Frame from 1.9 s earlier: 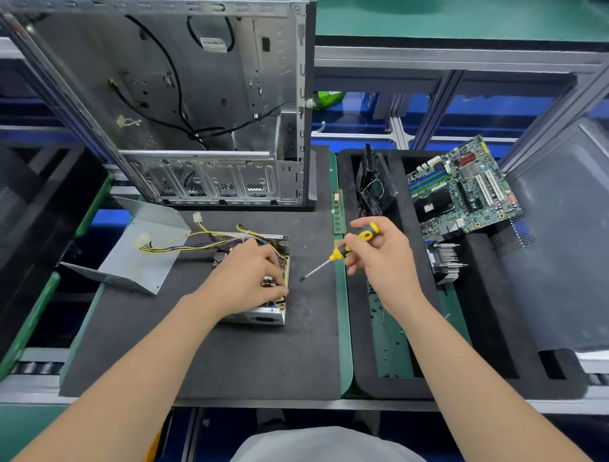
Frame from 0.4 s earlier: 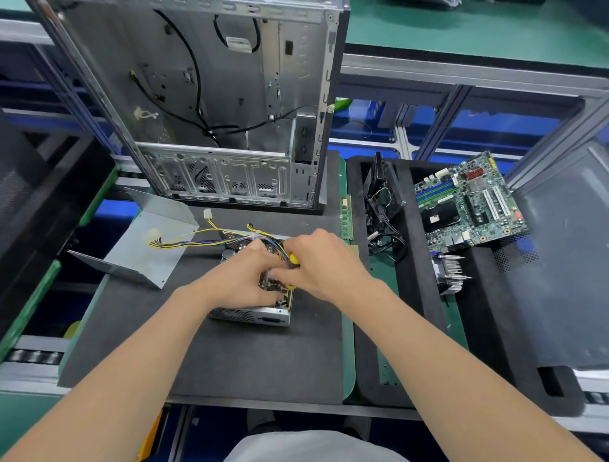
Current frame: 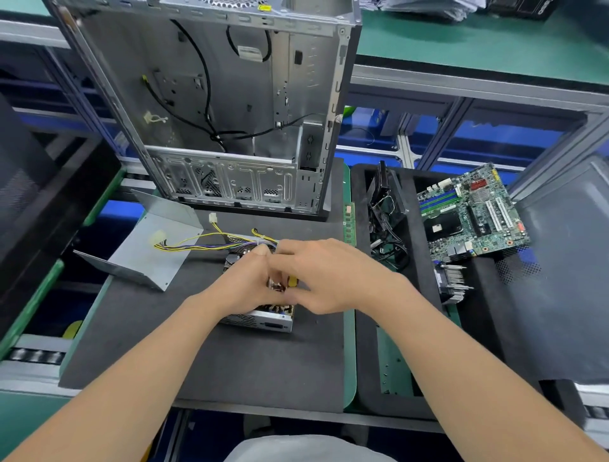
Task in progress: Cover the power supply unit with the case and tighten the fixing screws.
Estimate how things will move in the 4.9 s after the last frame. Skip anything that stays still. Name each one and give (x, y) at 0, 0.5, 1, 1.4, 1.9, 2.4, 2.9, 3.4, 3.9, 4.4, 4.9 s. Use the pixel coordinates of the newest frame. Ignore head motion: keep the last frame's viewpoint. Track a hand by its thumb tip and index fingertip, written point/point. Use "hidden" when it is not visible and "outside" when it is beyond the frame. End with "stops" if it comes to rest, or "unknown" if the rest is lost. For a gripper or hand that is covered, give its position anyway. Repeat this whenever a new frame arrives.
left hand: (293, 300)/(284, 284) (297, 301)/(301, 288) (295, 302)/(283, 289) (297, 302)/(293, 295) (294, 300)/(284, 292) (297, 299)/(290, 293) (298, 301)/(294, 295) (297, 300)/(281, 295) (298, 301)/(290, 293) (298, 301)/(289, 300) (298, 299)/(294, 298)
right hand: (289, 287)/(285, 279) (274, 259)/(307, 263) (300, 280)/(288, 283) (276, 249)/(305, 263) (297, 278)/(288, 279) (268, 253)/(311, 271) (276, 267)/(308, 272) (307, 287)/(290, 284) (268, 255)/(318, 272) (275, 271)/(313, 272) (295, 279)/(290, 276)

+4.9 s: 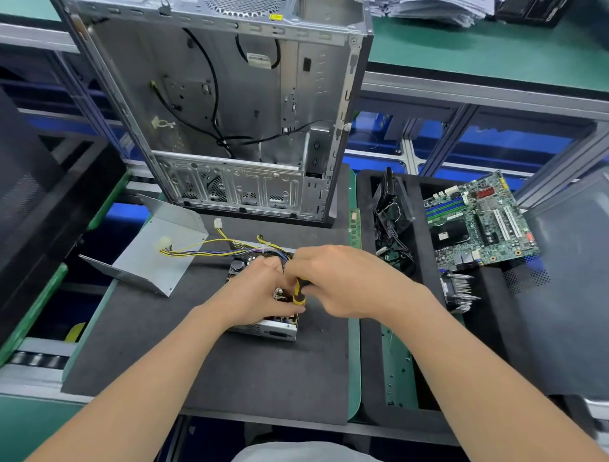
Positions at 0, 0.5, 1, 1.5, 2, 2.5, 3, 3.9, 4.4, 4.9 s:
yellow and black screwdriver: (299, 292) (301, 289) (301, 275) (288, 226) (286, 240) (336, 234) (297, 221) (330, 241) (351, 242) (319, 258)
power supply unit with cables: (265, 299) (265, 299) (263, 300) (256, 291) (253, 290) (257, 291) (265, 293) (261, 292) stops
left hand: (304, 308)/(300, 308) (305, 310)/(303, 310) (286, 291)/(295, 287) (224, 261)/(240, 233) (210, 229)/(236, 215) (280, 259)/(286, 245) (308, 266)/(280, 256) (288, 253)/(303, 250) (291, 239)/(294, 251) (274, 227)/(286, 222)
right hand: (302, 289)/(296, 285) (295, 289)/(292, 283) (287, 263)/(298, 265) (258, 243)/(273, 231) (262, 251)/(264, 238) (317, 241)/(323, 241) (285, 236)/(290, 227) (308, 215)/(314, 241) (338, 240)/(331, 238) (312, 268)/(310, 262)

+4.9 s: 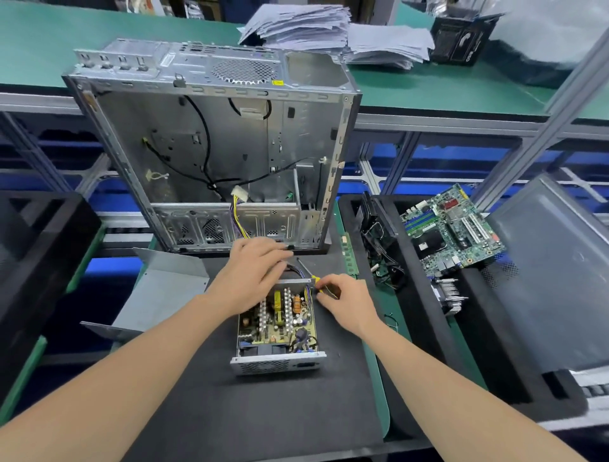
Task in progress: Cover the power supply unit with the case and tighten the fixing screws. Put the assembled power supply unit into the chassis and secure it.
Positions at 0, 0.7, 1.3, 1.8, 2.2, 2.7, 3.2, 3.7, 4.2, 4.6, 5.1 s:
power supply unit with cables: (277, 326) (276, 326) (276, 326) (276, 331) (276, 344) stops
gray metal power supply cover: (158, 295) (158, 295) (158, 295) (158, 295) (158, 295) (172, 290) (176, 280) (213, 252) (266, 255) (269, 285) (275, 291)
left hand: (282, 262)/(291, 255) (224, 254)/(221, 245) (286, 270)/(286, 269) (287, 280)/(274, 292) (287, 290)/(281, 305) (180, 327)/(194, 313) (173, 325)/(154, 322) (145, 208)/(176, 218) (208, 235)/(236, 238) (223, 262)/(242, 292) (246, 296)/(247, 292)
right hand: (320, 295)/(316, 290) (273, 263)/(268, 262) (299, 250)/(300, 261) (297, 279)/(304, 280) (295, 286)/(303, 290) (267, 267)/(261, 271) (249, 271)/(242, 274) (268, 232)/(257, 234) (298, 251)/(293, 237) (306, 292)/(304, 276) (317, 301)/(312, 288)

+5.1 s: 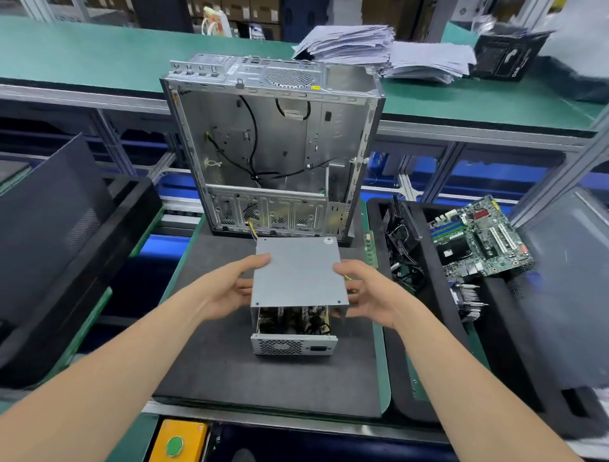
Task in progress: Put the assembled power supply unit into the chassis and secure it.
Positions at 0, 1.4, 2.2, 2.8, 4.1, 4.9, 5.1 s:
gray metal power supply cover: (299, 272) (298, 301) (298, 299) (297, 305) (299, 308) stops
left hand: (272, 263)/(273, 265) (271, 286)/(268, 300) (270, 280)/(262, 292) (269, 282)/(270, 296) (258, 264)/(261, 276) (261, 267)/(264, 279) (262, 273)/(264, 287)
right hand: (332, 274)/(330, 268) (326, 302)/(325, 296) (325, 294)/(324, 293) (323, 284)/(322, 296) (326, 270)/(321, 277) (324, 270)/(325, 278) (327, 280)/(320, 287)

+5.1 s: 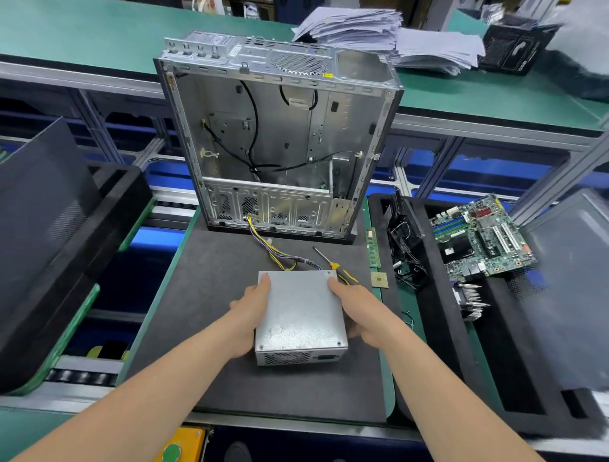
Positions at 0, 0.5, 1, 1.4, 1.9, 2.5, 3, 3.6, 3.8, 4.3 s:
power supply unit with cables: (301, 319) (301, 321) (300, 319) (286, 301) (279, 282) (285, 285) (279, 281) (274, 283) (273, 281) (268, 284)
gray metal power supply cover: (301, 311) (300, 311) (300, 311) (285, 298) (284, 282) (291, 286) (282, 285) (277, 288) (276, 286) (269, 289)
left hand: (264, 274)/(264, 287) (262, 280)/(279, 301) (267, 298)/(277, 317) (239, 264)/(245, 284) (238, 239)/(249, 245) (262, 256)/(242, 228) (269, 276)/(231, 239) (249, 267)/(230, 255) (246, 266)/(226, 251) (242, 272)/(229, 257)
right hand: (331, 281)/(324, 288) (331, 288)/(321, 300) (324, 274)/(320, 278) (325, 254)/(318, 268) (318, 288)/(312, 276) (299, 229)/(295, 235) (306, 265)/(313, 276) (307, 256)/(294, 247) (307, 254)/(298, 240) (295, 261)/(300, 240)

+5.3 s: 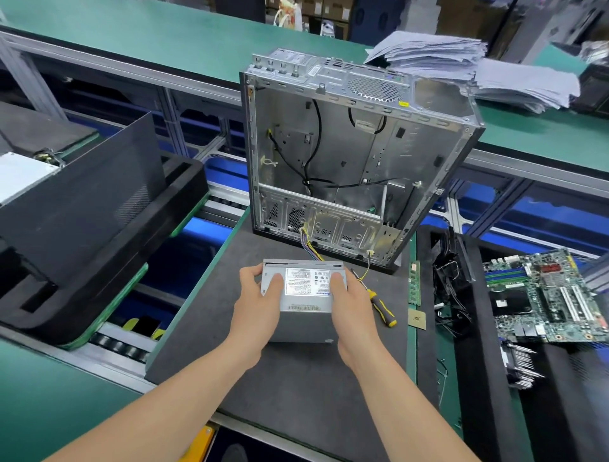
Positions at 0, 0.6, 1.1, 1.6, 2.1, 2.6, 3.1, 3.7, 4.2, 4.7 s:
power supply unit with cables: (304, 299) (303, 301) (302, 300) (303, 299) (307, 300) (303, 301) (301, 299) (292, 302) (306, 295) (317, 323)
gray metal power supply cover: (304, 306) (303, 307) (304, 307) (304, 305) (307, 307) (303, 309) (301, 307) (294, 309) (306, 295) (315, 324)
left hand: (274, 275)/(269, 268) (280, 270)/(273, 263) (277, 270)/(273, 264) (281, 274)/(280, 252) (300, 268)/(300, 266) (279, 261)/(284, 245) (259, 253)/(281, 260) (296, 297)/(283, 270) (282, 289)/(293, 289) (284, 320)/(290, 293)
right hand: (334, 277)/(319, 268) (332, 274)/(327, 268) (333, 276)/(329, 268) (333, 278)/(331, 262) (313, 296)/(332, 265) (314, 297)/(334, 267) (316, 289)/(330, 267) (272, 256)/(289, 250) (344, 293)/(329, 295) (342, 343)/(346, 304)

